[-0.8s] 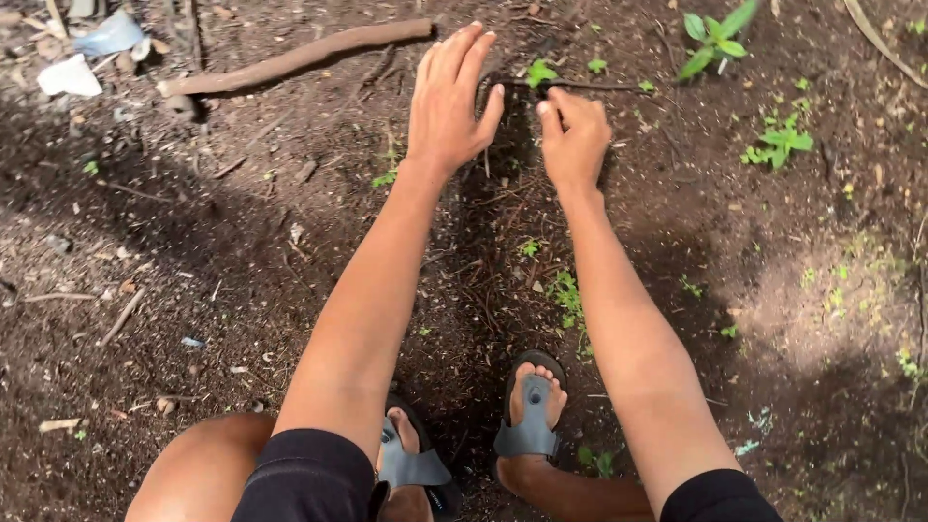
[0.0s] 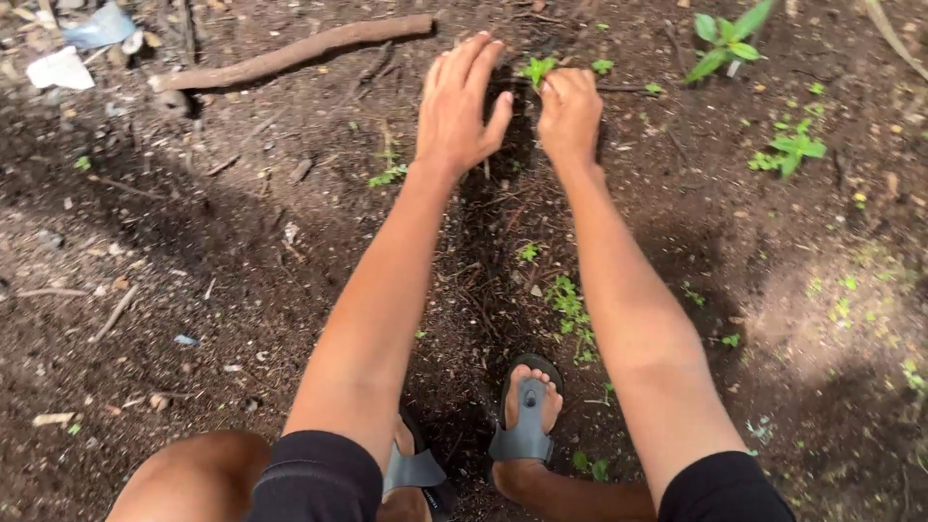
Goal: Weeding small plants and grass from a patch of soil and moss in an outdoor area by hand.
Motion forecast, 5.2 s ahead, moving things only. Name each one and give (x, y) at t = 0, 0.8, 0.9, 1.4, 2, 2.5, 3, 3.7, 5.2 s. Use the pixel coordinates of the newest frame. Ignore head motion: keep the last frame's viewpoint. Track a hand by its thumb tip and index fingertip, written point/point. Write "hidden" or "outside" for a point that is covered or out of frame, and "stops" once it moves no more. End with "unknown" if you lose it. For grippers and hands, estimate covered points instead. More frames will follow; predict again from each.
small leafy seedling: (538, 70) hidden hidden hidden (545, 166) (545, 166) hidden hidden hidden
weed with long broad leaves: (726, 42) (726, 42) (726, 42) (727, 29) (731, 33) (675, 145) stops
bushy green weed: (795, 148) (795, 148) (795, 148) (795, 148) (795, 148) (795, 148) (750, 133) (718, 48) hidden
left hand: (501, 93)/(492, 42) (763, 50)/outside (738, 63)/outside (654, 64)/outside (637, 25)/outside (827, 98)/(863, 26) (811, 105)/(834, 40) (773, 1)/outside (856, 20)/outside
right hand: (548, 85)/(545, 77) (851, 98)/(910, 39) (826, 87)/(892, 27) (689, 79)/(705, 45) (684, 75)/(672, 75) (817, 147)/(832, 129) (750, 145)/(758, 134) (712, 54)/outside (684, 182)/(672, 188)

